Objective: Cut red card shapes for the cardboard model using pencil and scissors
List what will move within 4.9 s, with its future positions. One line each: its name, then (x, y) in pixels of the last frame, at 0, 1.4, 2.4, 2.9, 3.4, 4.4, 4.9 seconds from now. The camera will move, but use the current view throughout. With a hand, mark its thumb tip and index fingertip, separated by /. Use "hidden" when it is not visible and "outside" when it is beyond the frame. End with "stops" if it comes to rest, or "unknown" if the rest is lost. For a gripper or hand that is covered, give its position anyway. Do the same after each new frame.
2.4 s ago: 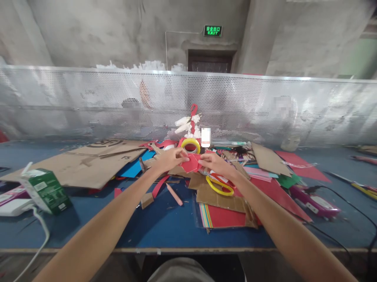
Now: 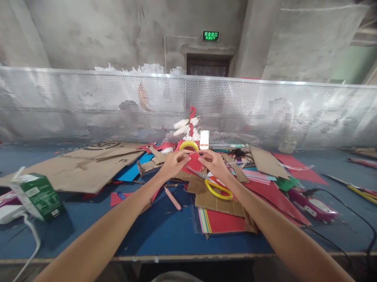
red polygon card piece: (193, 162) (192, 160) (193, 159) (193, 158) (193, 159) (181, 191) (181, 191)
brown cardboard model: (159, 158) (159, 158) (159, 158) (159, 158) (159, 158) (159, 158) (167, 158)
left hand: (192, 158)/(194, 154) (188, 158)/(183, 155) (190, 156)/(191, 149) (190, 155)/(192, 149) (190, 156)/(191, 154) (173, 154)/(173, 155) (169, 164)/(168, 156)
right hand: (199, 159)/(196, 153) (200, 159)/(200, 155) (201, 158)/(200, 153) (200, 158)/(199, 152) (200, 158)/(199, 153) (204, 154)/(205, 155) (202, 156)/(203, 156)

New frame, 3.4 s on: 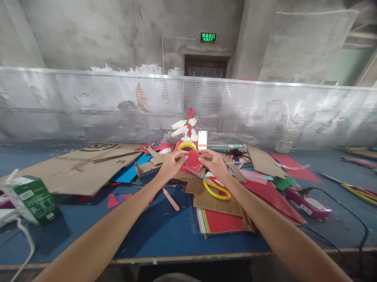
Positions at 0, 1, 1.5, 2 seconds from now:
red polygon card piece: (193, 159) (197, 159) (196, 161) (207, 143)
red polygon card piece: (191, 160) (179, 192) stops
brown cardboard model: (158, 158) (158, 158) (164, 159) (181, 135)
left hand: (188, 157)/(189, 155) (172, 155)/(171, 156) (168, 165)/(166, 157) (183, 153)/(178, 131)
right hand: (198, 159)/(197, 154) (202, 155)/(203, 156) (201, 157)/(201, 157) (214, 144)/(214, 143)

